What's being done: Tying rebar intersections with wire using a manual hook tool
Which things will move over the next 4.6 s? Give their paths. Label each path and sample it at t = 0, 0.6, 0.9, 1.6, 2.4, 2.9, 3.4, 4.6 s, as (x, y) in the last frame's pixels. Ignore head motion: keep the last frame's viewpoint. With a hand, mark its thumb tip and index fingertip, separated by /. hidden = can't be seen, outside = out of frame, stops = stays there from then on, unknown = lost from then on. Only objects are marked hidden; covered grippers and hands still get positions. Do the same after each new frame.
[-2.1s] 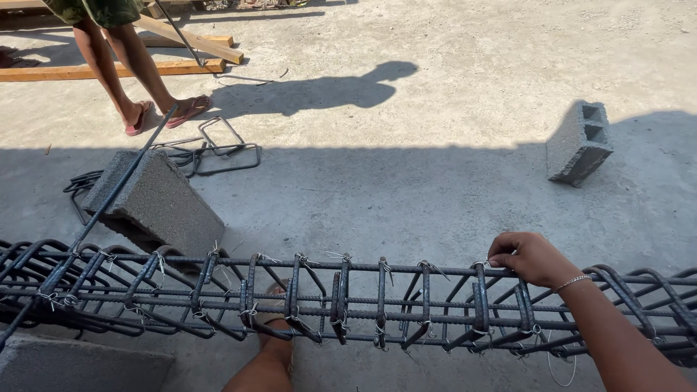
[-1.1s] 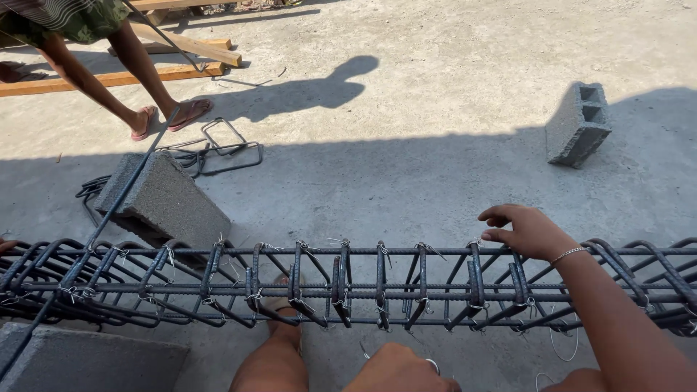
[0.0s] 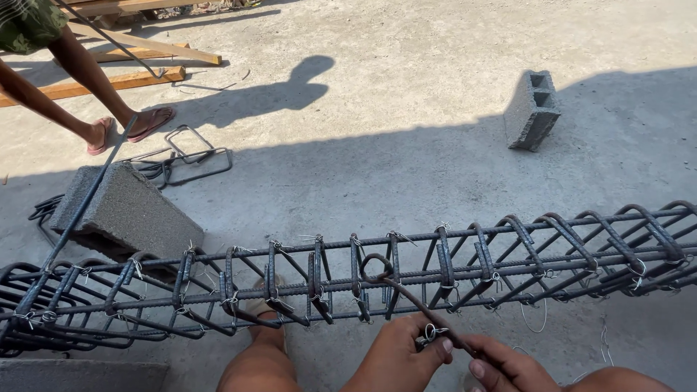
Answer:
metal rebar tying hook with looped handle: (419, 305) (560, 253) (549, 239) (491, 257) (471, 276) (402, 281) (408, 331) (397, 333)
small bunch of silver tie wire: (432, 331) (448, 365) (447, 374) (459, 386) (401, 360) (328, 373) (320, 378) (315, 351)
left hand: (443, 345)/(453, 342) (451, 373)/(460, 359) (447, 379)/(457, 364) (451, 389)/(461, 372) outside/(351, 377) outside outside (292, 369)/(296, 377)
right hand: (479, 367)/(458, 344) (536, 307)/(534, 280) (555, 300)/(558, 264) (518, 311)/(511, 279) (520, 339)/(506, 306) (473, 336)/(443, 314) (477, 352)/(449, 332) (444, 357)/(409, 334)

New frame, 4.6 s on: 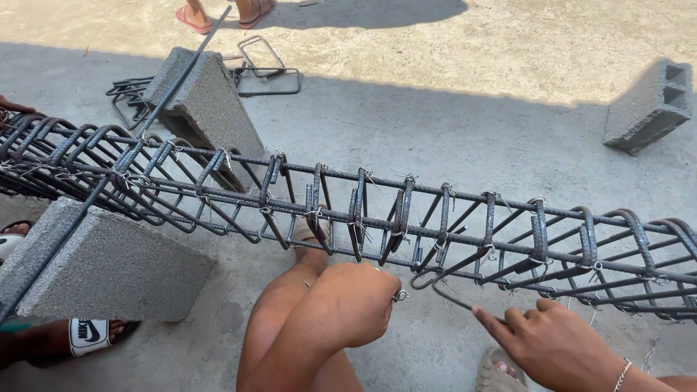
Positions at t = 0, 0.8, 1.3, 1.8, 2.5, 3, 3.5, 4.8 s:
metal rebar tying hook with looped handle: (462, 304) (479, 288) (498, 275) (507, 242) (496, 284) (493, 332) (551, 293) (567, 330)
small bunch of silver tie wire: (401, 295) (422, 305) (419, 294) (407, 291) (424, 286) (444, 273) (494, 282) (478, 308)
left hand: (375, 305)/(375, 314) (396, 314)/(391, 324) (391, 305)/(396, 313) (388, 305)/(378, 314) (395, 297)/(402, 305) (419, 293)/(434, 295) (478, 304)/(483, 303) (448, 310)/(455, 300)
right hand: (509, 340)/(476, 308) (519, 319)/(489, 289) (594, 266)/(537, 262) (592, 236)/(546, 231) (565, 292)/(537, 272) (524, 340)/(518, 336) (546, 301)/(536, 309) (524, 321)/(525, 327)

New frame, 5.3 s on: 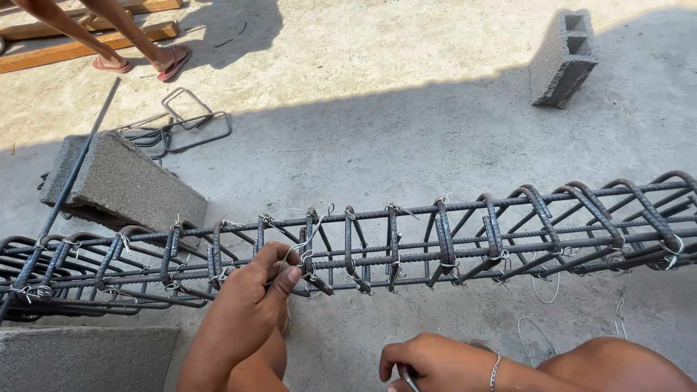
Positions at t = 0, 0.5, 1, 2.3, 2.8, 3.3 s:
metal rebar tying hook with looped handle: (407, 377) (442, 341) (483, 325) (496, 306) (498, 311) (506, 309)
small bunch of silver tie wire: (305, 242) (335, 253) (336, 267) hidden hidden hidden
left hand: (299, 274)/(301, 269) (314, 283)/(317, 256) (314, 291)/(319, 268) unknown
right hand: (400, 384)/(394, 381) (459, 363)/(466, 366) (500, 305)/(508, 325) (498, 296)/(516, 313) (497, 293)/(518, 308) (548, 301)/(531, 310)

